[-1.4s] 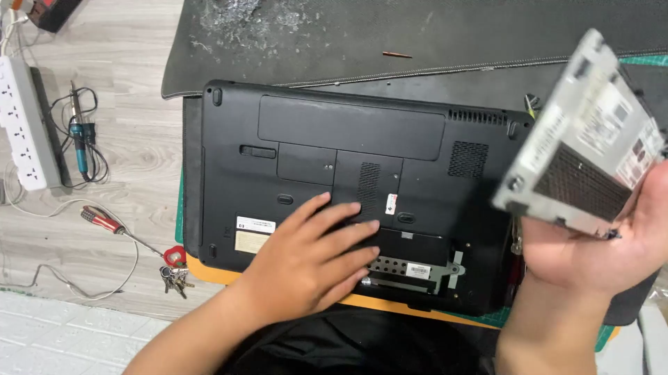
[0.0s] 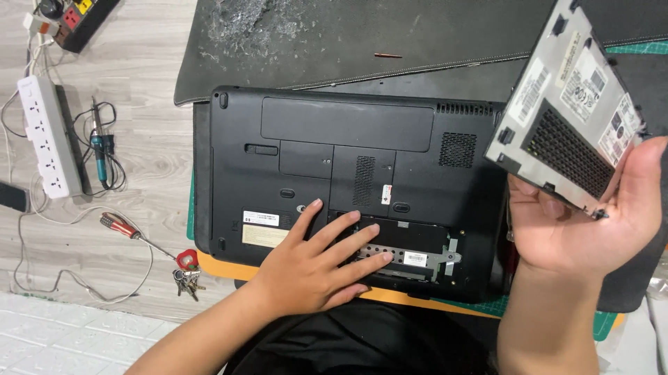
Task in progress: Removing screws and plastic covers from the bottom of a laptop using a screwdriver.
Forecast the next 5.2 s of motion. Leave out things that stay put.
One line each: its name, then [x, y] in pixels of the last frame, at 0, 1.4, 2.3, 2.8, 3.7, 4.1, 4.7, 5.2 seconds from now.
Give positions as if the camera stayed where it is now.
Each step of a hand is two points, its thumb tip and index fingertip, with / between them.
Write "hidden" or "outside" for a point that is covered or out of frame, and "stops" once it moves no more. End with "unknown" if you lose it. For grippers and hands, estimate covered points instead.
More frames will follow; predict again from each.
black vented laptop cover panel: [572, 117] [552, 125] [541, 126] [486, 127] [372, 209] [365, 230] [392, 316] [389, 264]
left hand: [370, 288]/[389, 256] [342, 252]/[331, 229] [361, 288]/[371, 258] [364, 296]/[377, 254] [311, 248]/[298, 245] [288, 255]/[287, 237] [357, 366]/[395, 317] [378, 300]/[387, 256]
right hand: [654, 142]/[587, 87] [621, 153]/[590, 100] [615, 155]/[592, 105] [604, 143]/[544, 93] [448, 213]/[443, 218] [462, 209]/[425, 228] [444, 362]/[428, 345] [487, 282]/[494, 271]

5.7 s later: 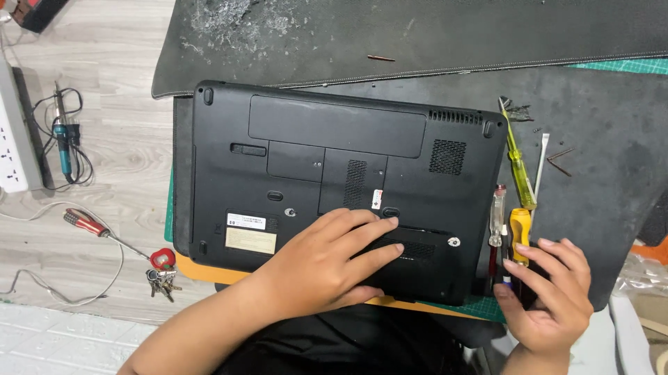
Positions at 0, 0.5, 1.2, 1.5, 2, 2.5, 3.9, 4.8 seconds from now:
screwdriver with opaque yellow handle: [520, 235] [520, 235] [520, 235] [520, 235] [520, 235] [520, 235] [531, 235] [613, 306]
left hand: [387, 289]/[395, 248] [393, 295]/[392, 245] [385, 286]/[415, 264] [419, 289]/[442, 259] [418, 288]/[425, 253] [416, 283]/[444, 271] [415, 310]/[459, 266] [415, 309]/[459, 265]
right hand: [502, 281]/[508, 265] [491, 272]/[507, 254] [488, 272]/[503, 254] [490, 272]/[502, 255] [488, 271]/[502, 255] [490, 271]/[502, 255] [538, 245]/[555, 237] [598, 309]/outside

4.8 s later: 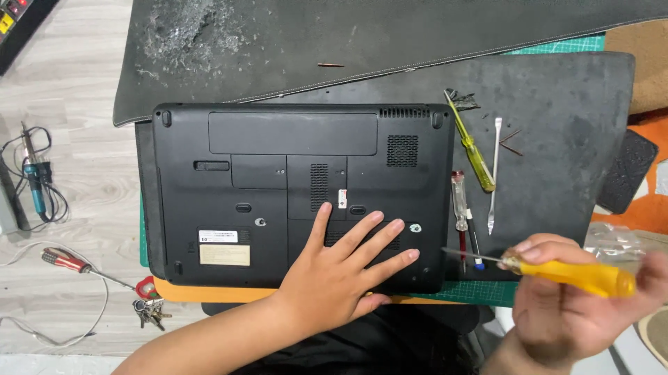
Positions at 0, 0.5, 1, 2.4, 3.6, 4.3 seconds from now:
screwdriver with opaque yellow handle: [558, 273] [495, 258] [468, 267] [440, 251] [447, 248] [427, 252]
left hand: [386, 302]/[417, 253] [389, 293]/[415, 249] [388, 295]/[413, 250] [390, 301]/[414, 254] [436, 266]/[450, 240] [406, 252]/[431, 265]
right hand: [546, 277]/[651, 260] [494, 258]/[562, 263] [460, 275]/[499, 291] [446, 297]/[421, 263] [459, 228]/[494, 240] [438, 266]/[463, 254]

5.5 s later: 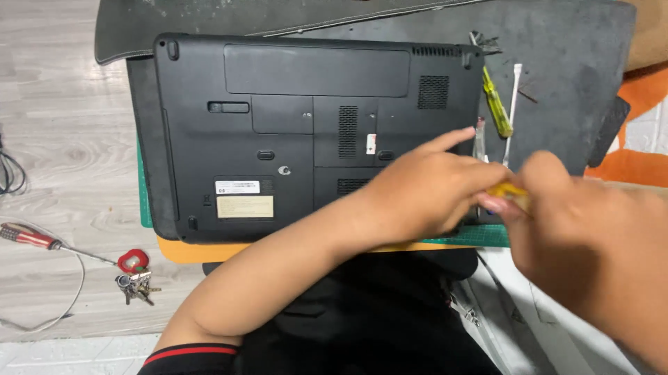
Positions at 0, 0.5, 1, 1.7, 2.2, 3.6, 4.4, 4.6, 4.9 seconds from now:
screwdriver with opaque yellow handle: [506, 192] [523, 192] [493, 196] [512, 198] [485, 209] [530, 186] [526, 197] [568, 232] [538, 208]
left hand: [468, 193]/[498, 191] [494, 190]/[508, 196] [423, 140]/[456, 123] [431, 146]/[479, 132] [469, 187]/[475, 182] [474, 179]/[494, 183] [443, 166]/[462, 182] [440, 166]/[440, 187] [445, 161]/[455, 188]
right hand: [489, 191]/[553, 206] [511, 195]/[535, 188] [524, 210]/[500, 200] [544, 222]/[495, 195] [480, 167]/[466, 212] [538, 178]/[550, 184] [533, 202]/[518, 178] [572, 222]/[562, 230] [529, 222]/[550, 201]

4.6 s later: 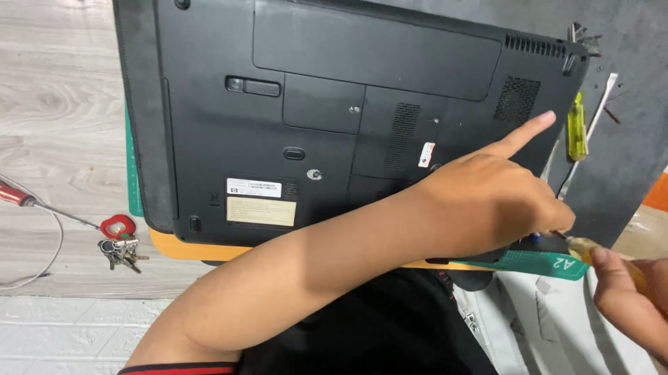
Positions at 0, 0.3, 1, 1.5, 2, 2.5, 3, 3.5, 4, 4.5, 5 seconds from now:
screwdriver with opaque yellow handle: [593, 253] [597, 248] [563, 250] [617, 227] [645, 280] [616, 276] [655, 332] [657, 303] [652, 268] [647, 271] [646, 266]
left hand: [510, 199]/[511, 229] [524, 199]/[527, 231] [474, 238]/[511, 140] [481, 235]/[519, 164] [492, 243]/[512, 219] [498, 249]/[510, 231] [449, 275]/[502, 227] [457, 269]/[503, 228] stops
right hand: [602, 245]/[586, 249] [584, 263]/[613, 242] [571, 274]/[568, 233] [654, 198]/[607, 204] outside/[646, 260] [647, 277]/[609, 259] [629, 340]/[619, 324] outside/[663, 303] [649, 266]/outside [647, 274]/outside [645, 258]/outside

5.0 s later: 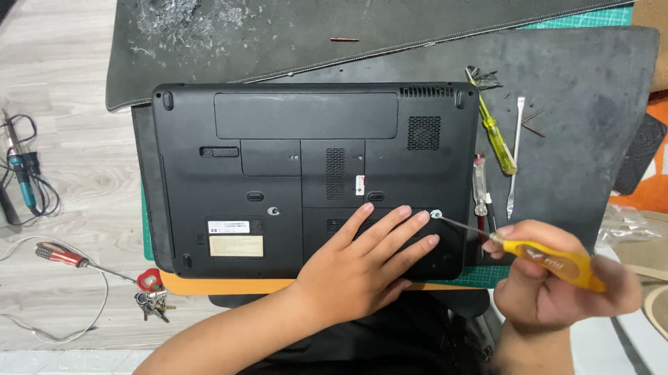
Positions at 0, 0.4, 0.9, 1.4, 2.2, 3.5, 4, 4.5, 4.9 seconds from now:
screwdriver with opaque yellow handle: [534, 253] [546, 244] [502, 261] [504, 247] [473, 244] hidden [461, 238] [462, 247] [477, 254]
left hand: [409, 281]/[436, 239] [408, 281]/[436, 238] [409, 282]/[437, 239] [471, 239]/[487, 227] [475, 265]/[500, 241] [428, 242]/[485, 245] [431, 240]/[472, 237] [433, 237]/[476, 234] [476, 254]/[490, 237]
right hand: [541, 248]/[599, 262] [552, 244]/[609, 242] [488, 271]/[498, 276] [457, 250]/[521, 222] [512, 266]/[511, 253] [446, 309]/[508, 257] [458, 283]/[458, 235] [481, 305]/[457, 249] [453, 313]/[532, 264]

